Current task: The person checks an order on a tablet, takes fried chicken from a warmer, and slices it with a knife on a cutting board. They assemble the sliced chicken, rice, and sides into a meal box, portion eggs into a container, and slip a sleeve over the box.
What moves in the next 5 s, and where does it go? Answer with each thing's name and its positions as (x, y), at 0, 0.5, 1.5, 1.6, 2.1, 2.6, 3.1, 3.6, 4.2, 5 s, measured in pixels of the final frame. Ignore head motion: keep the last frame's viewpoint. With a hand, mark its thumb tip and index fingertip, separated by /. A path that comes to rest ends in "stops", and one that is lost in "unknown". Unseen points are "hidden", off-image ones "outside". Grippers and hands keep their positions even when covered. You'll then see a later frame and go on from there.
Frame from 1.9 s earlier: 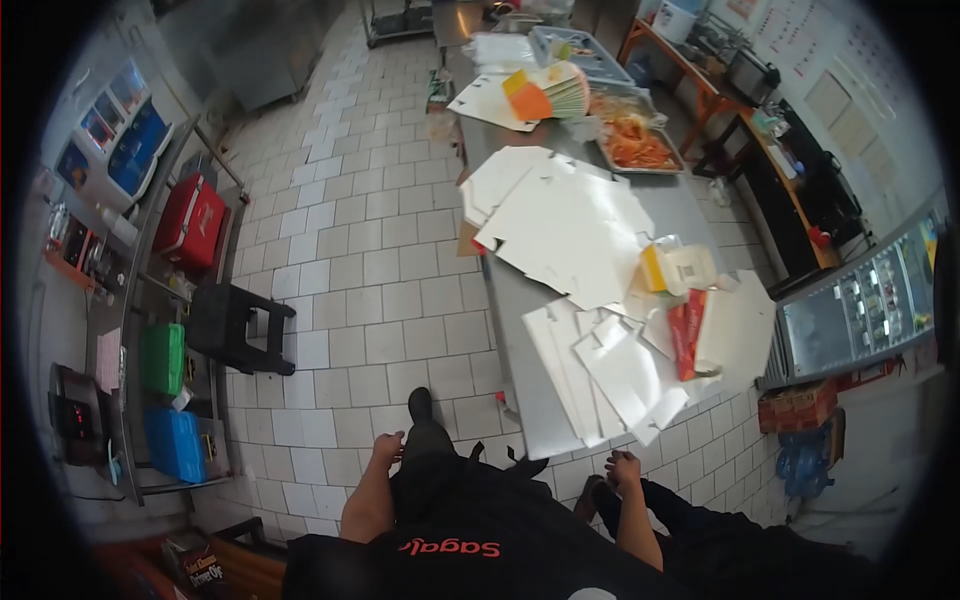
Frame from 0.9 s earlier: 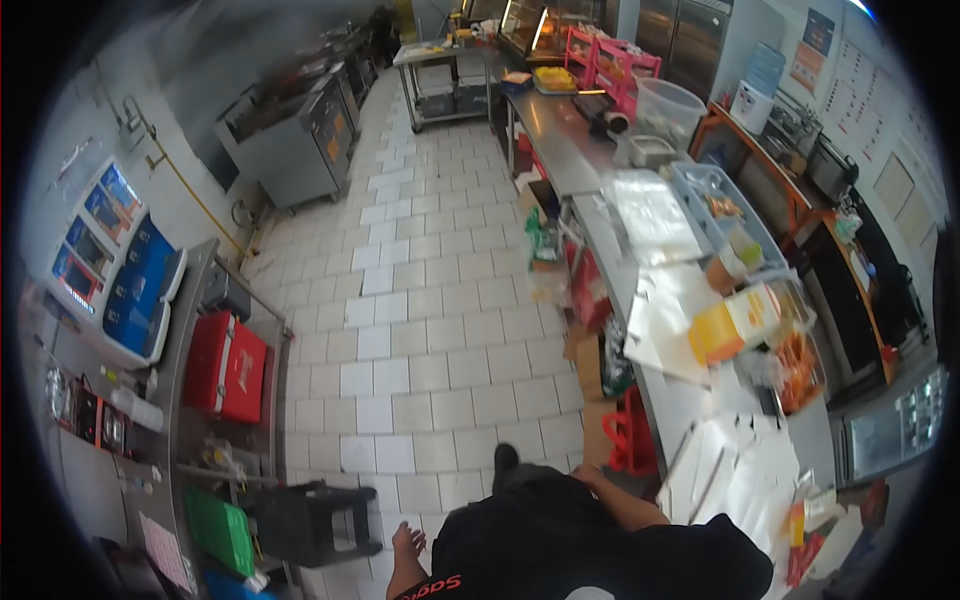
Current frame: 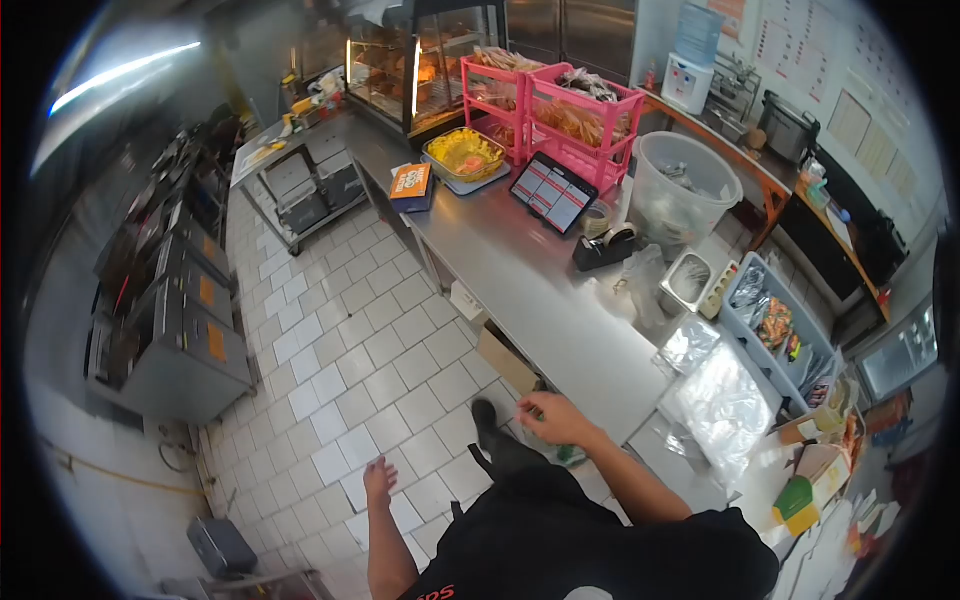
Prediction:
left hand: (381, 455)/(382, 459) (385, 339)/(382, 351) (414, 271)/(413, 275) (413, 265)/(410, 272) (412, 276)/(405, 283) stops
right hand: (519, 419)/(521, 408) (496, 215)/(510, 203) (500, 201)/(526, 186) stops

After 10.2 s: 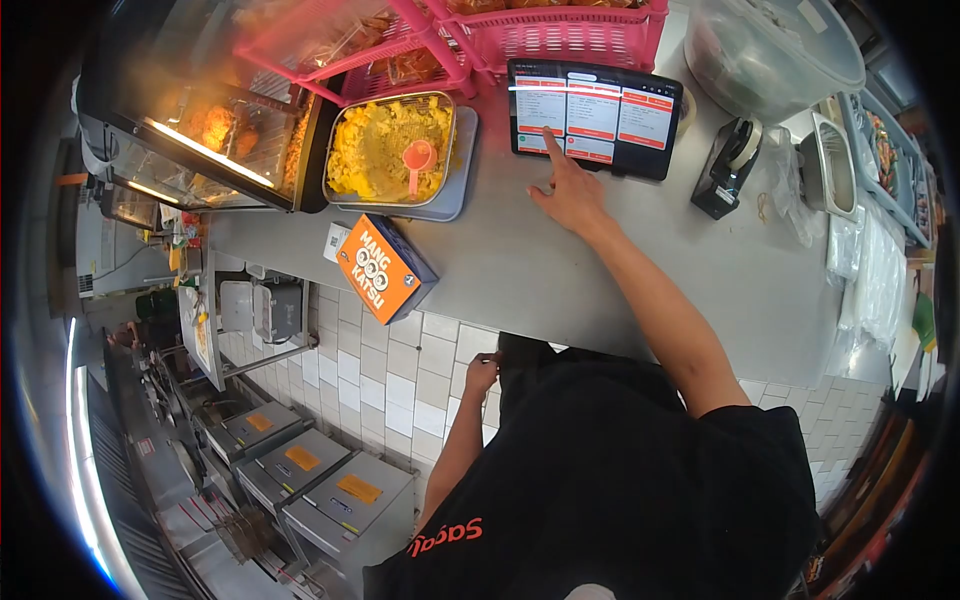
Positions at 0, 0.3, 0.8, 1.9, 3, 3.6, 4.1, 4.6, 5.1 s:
right hand: (536, 191)/(552, 130) (535, 192)/(551, 129) (549, 189)/(591, 135) (550, 187)/(590, 133) (550, 185)/(583, 130) (550, 185)/(580, 131) (550, 185)/(578, 132) (548, 186)/(563, 148) (548, 185)/(553, 181)

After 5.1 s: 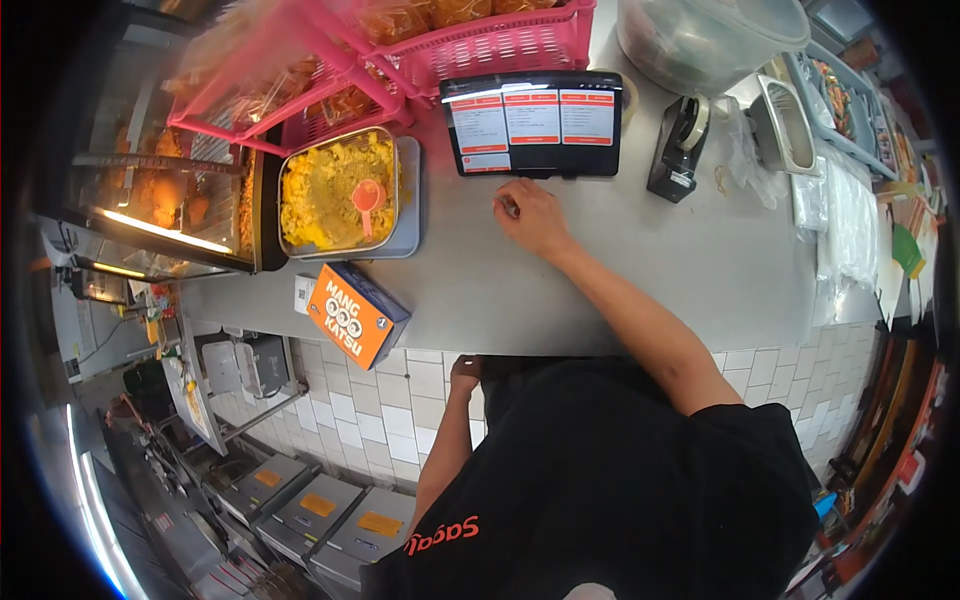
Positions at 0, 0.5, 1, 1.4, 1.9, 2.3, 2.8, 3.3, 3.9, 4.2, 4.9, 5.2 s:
left hand: (479, 354)/(475, 360) (476, 332)/(476, 317) (480, 326)/(480, 311) (496, 326)/(496, 309) (479, 345)/(473, 349) (463, 351)/(460, 354) (430, 364)/(431, 367) (430, 359)/(433, 373) (418, 369)/(424, 379) (407, 370)/(416, 383) (392, 373)/(404, 385) (393, 388)/(404, 396)
right hand: (500, 203)/(505, 198) (500, 198)/(505, 188) (501, 200)/(507, 193) (492, 216)/(503, 216) (502, 257)/(525, 254) (503, 261)/(525, 254) (498, 286)/(519, 276) (527, 282)/(543, 273) (499, 302)/(514, 305) (503, 303)/(515, 297) (497, 294)/(512, 287) (497, 287)/(501, 274)

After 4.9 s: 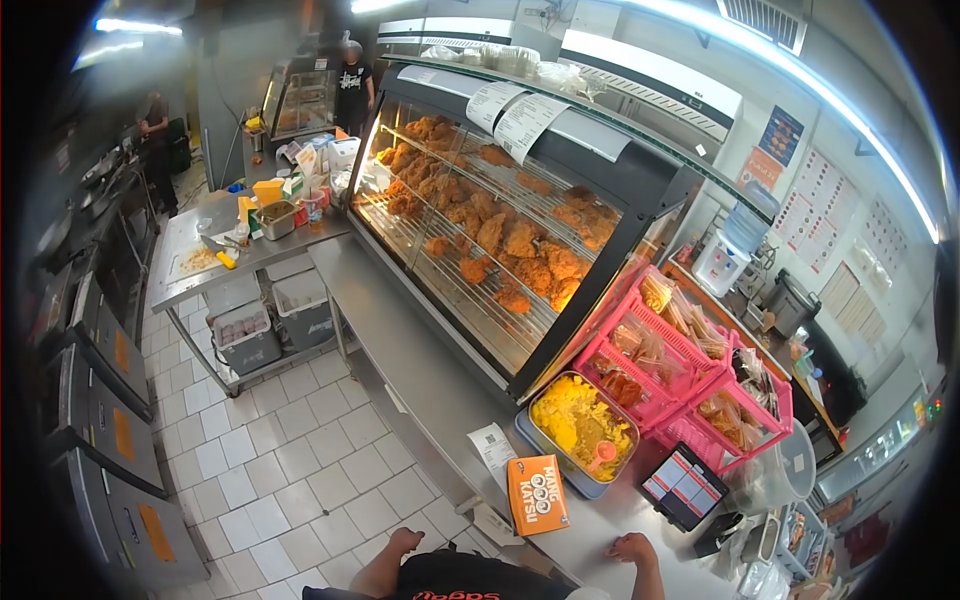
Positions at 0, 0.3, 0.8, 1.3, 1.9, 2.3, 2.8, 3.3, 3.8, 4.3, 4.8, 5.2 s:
clear plastic glove: (733, 551) (733, 551) (733, 551) (733, 551) (733, 551) (737, 541) (766, 526) (639, 549) (409, 461) (328, 357) (313, 288) (341, 269)
left hand: (424, 532)/(416, 546) (414, 542)/(407, 552) (360, 533)/(351, 536) (342, 467)/(338, 471) (377, 505)/(370, 507) (414, 550)/(403, 553) (608, 581)/(597, 567) (669, 550)/(667, 542) (444, 478)/(444, 478) (279, 375)/(269, 371) (295, 289)/(295, 284) (314, 248)/(315, 247)
right hand: (606, 551)/(615, 553) (597, 549)/(603, 543) (582, 511)/(593, 514) (575, 539)/(578, 543) (689, 583)/(683, 593) (752, 540)/(759, 525) (786, 536)/(788, 531) (659, 572)/(668, 561) (436, 493)/(441, 485) (322, 346)/(301, 351) (316, 249)/(303, 257) (344, 218)/(320, 221)

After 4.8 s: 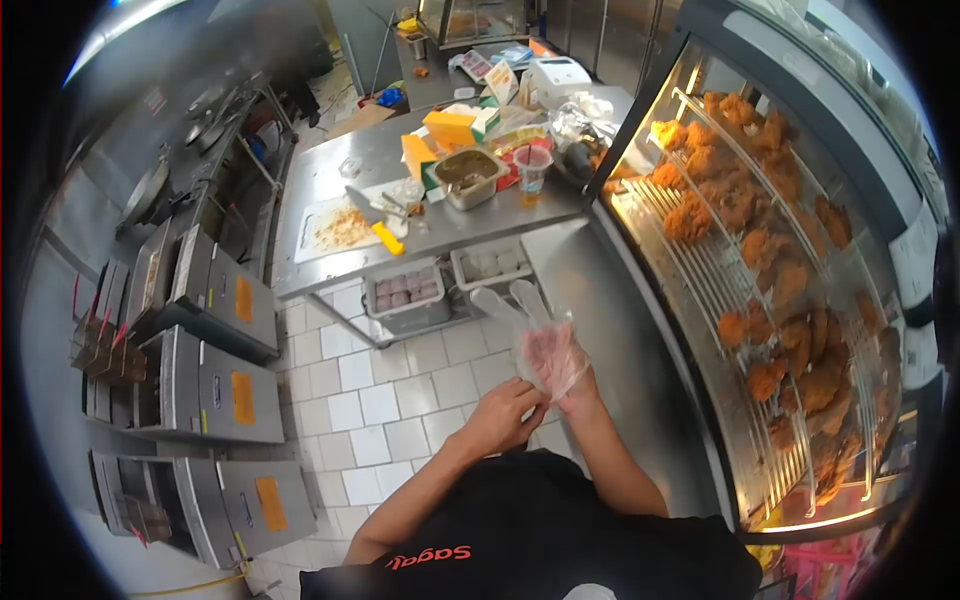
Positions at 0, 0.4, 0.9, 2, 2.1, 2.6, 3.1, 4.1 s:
clear plastic glove: (543, 342) (575, 262) (557, 152) (602, 263) (617, 316) (641, 478) (539, 507) (420, 464)
blue and white cardboard meal box: hidden hidden hidden hidden hidden hidden (604, 496) (600, 409)
left hand: (541, 410)/(542, 405) (572, 321)/(572, 317) (532, 216)/(534, 216) (573, 362)/(574, 373) (579, 396)/(580, 404) (562, 455)/(566, 458) (527, 432)/(529, 427) (614, 389)/(613, 384)
right hand: (576, 327)/(550, 332) (619, 257)/(569, 243) (600, 151)/(590, 151) (630, 273)/(586, 219) (640, 350)/(601, 272) (658, 489)/(641, 416) (549, 477)/(546, 467) (431, 462)/(426, 455)

